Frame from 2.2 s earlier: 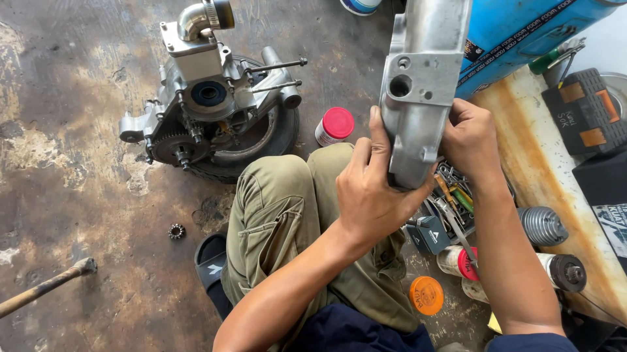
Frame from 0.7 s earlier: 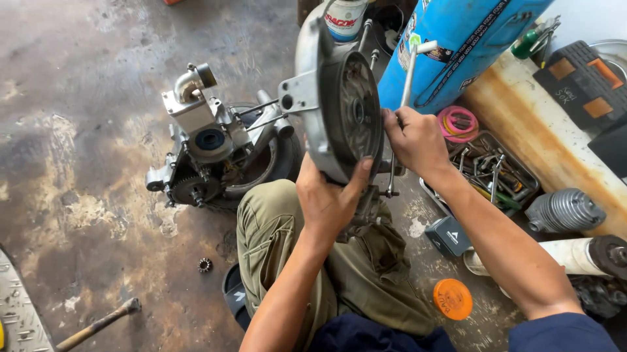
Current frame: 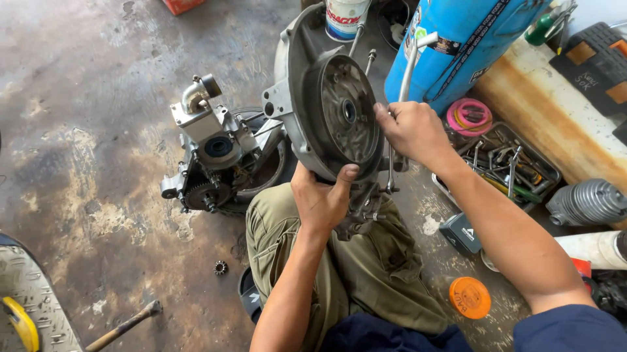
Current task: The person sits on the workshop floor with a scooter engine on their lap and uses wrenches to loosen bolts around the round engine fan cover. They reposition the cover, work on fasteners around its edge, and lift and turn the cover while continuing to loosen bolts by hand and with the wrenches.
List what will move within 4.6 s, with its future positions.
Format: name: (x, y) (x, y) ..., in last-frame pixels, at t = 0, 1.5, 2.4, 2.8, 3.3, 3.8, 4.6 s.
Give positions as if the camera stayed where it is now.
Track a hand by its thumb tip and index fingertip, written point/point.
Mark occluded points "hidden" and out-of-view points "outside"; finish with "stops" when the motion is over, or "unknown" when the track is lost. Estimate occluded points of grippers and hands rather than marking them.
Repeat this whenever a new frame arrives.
grey engine casing with round fan housing and kick lever: (338, 115) (322, 121) (315, 120) (314, 121) (314, 121) (314, 120) (309, 125)
silver open-end wrench: (391, 164) (371, 157) (364, 168) (363, 158) (321, 138) (317, 151) (392, 206)
left hand: (360, 167)/(334, 161) (301, 155)/(308, 159) (287, 159)/(303, 168) (285, 154)/(300, 168) (278, 157)/(298, 170) (281, 155)/(299, 172) (283, 152)/(293, 164)
right hand: (377, 107)/(398, 130) (341, 107)/(374, 120) (325, 122)/(356, 129) (329, 112)/(362, 124) (307, 151)/(339, 147) (307, 163)/(333, 154) (411, 234)/(397, 222)

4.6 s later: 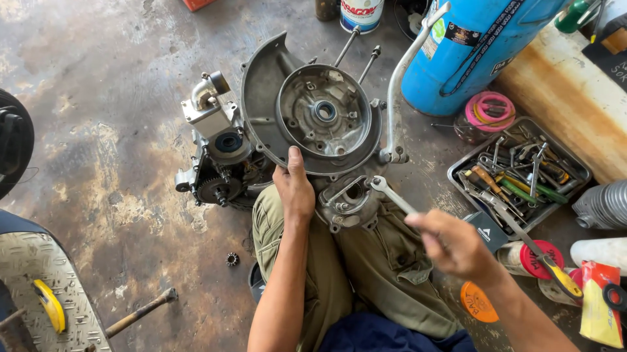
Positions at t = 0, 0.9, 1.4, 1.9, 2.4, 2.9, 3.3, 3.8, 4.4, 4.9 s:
silver open-end wrench: (405, 205) (408, 191) (410, 183) (367, 159) (384, 217) (379, 159) (368, 212) (375, 159) (408, 194) (360, 210)
left hand: (294, 153)/(306, 164) (293, 152)/(299, 153) (292, 147)/(299, 149) (291, 148)/(299, 151) (292, 154)/(305, 149) (296, 147)/(303, 149) (292, 148)/(299, 150) (294, 152)/(301, 154) (296, 153)/(304, 155) (300, 152)/(306, 156)
right hand: (425, 234)/(410, 222) (329, 222)/(321, 216) (437, 180)/(442, 161) (356, 133)/(358, 112) (384, 254)/(379, 241) (383, 125)/(374, 107) (364, 247)/(338, 246) (377, 124)/(387, 95) (433, 197)/(442, 180) (337, 212)/(331, 208)

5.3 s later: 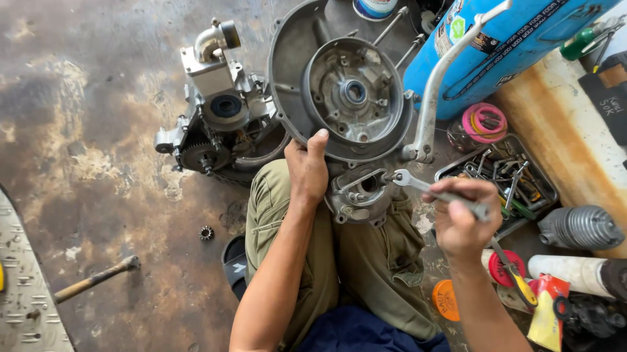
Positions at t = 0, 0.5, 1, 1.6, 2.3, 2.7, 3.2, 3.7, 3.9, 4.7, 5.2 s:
silver open-end wrench: (439, 194) (443, 161) (443, 167) (406, 187) (414, 185) (420, 185) (417, 183) (427, 179) (429, 175) (429, 183) (424, 181)
right hand: (457, 203)/(462, 186) (475, 149)/(470, 145) (424, 172)/(415, 158) (384, 170)/(379, 164) (386, 167)/(387, 166) (391, 170)/(387, 165) (384, 176)/(386, 168) (389, 173)/(400, 169) (388, 179)/(400, 160) (389, 182)/(402, 162) (394, 175)/(391, 158)

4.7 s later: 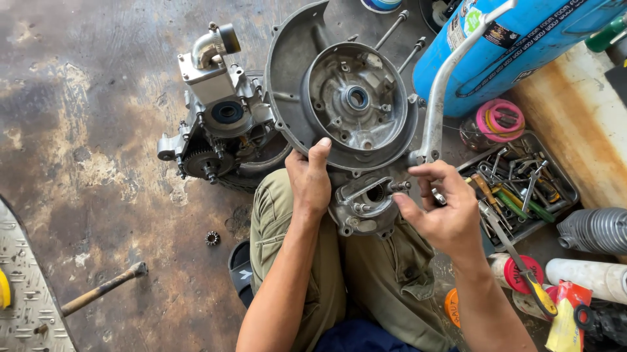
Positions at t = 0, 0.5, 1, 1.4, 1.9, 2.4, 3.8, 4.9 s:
grey engine casing with round fan housing and kick lever: (350, 112) (347, 111) (343, 110) (340, 110) (340, 111) (340, 110) (338, 111) (335, 111)
silver open-end wrench: (439, 198) (434, 196) (429, 199) (422, 199) (422, 196) (422, 199) (424, 205) (463, 218)
small steel nut: (405, 186) (403, 184) (395, 183) (387, 183) (387, 185) (388, 183) (388, 185) (430, 212)
left hand: (329, 133)/(328, 149) (325, 132)/(326, 146) (314, 138)/(314, 151) (313, 139)/(313, 148) (312, 140)/(311, 150) (312, 140)/(311, 149) (307, 144)/(307, 151) (301, 136)/(302, 143)
right hand: (395, 195)/(410, 173) (400, 188)/(398, 171) (393, 187)/(395, 180) (390, 187)/(388, 180) (386, 187)/(391, 182) (393, 188)/(387, 176) (398, 191)/(390, 179) (432, 219)/(435, 205)

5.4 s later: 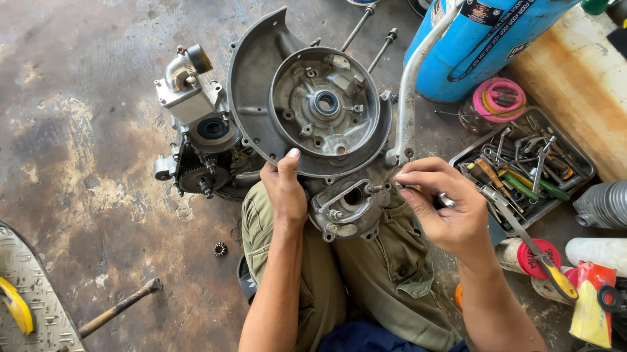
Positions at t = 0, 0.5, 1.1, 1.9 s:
silver open-end wrench: (444, 199) (418, 202) (416, 197) (428, 195)
small steel nut: (398, 186) (377, 187) stops
right hand: (401, 189)/(398, 181) (382, 188)/(376, 182) (376, 187)/(381, 181) (395, 200)/(381, 178)

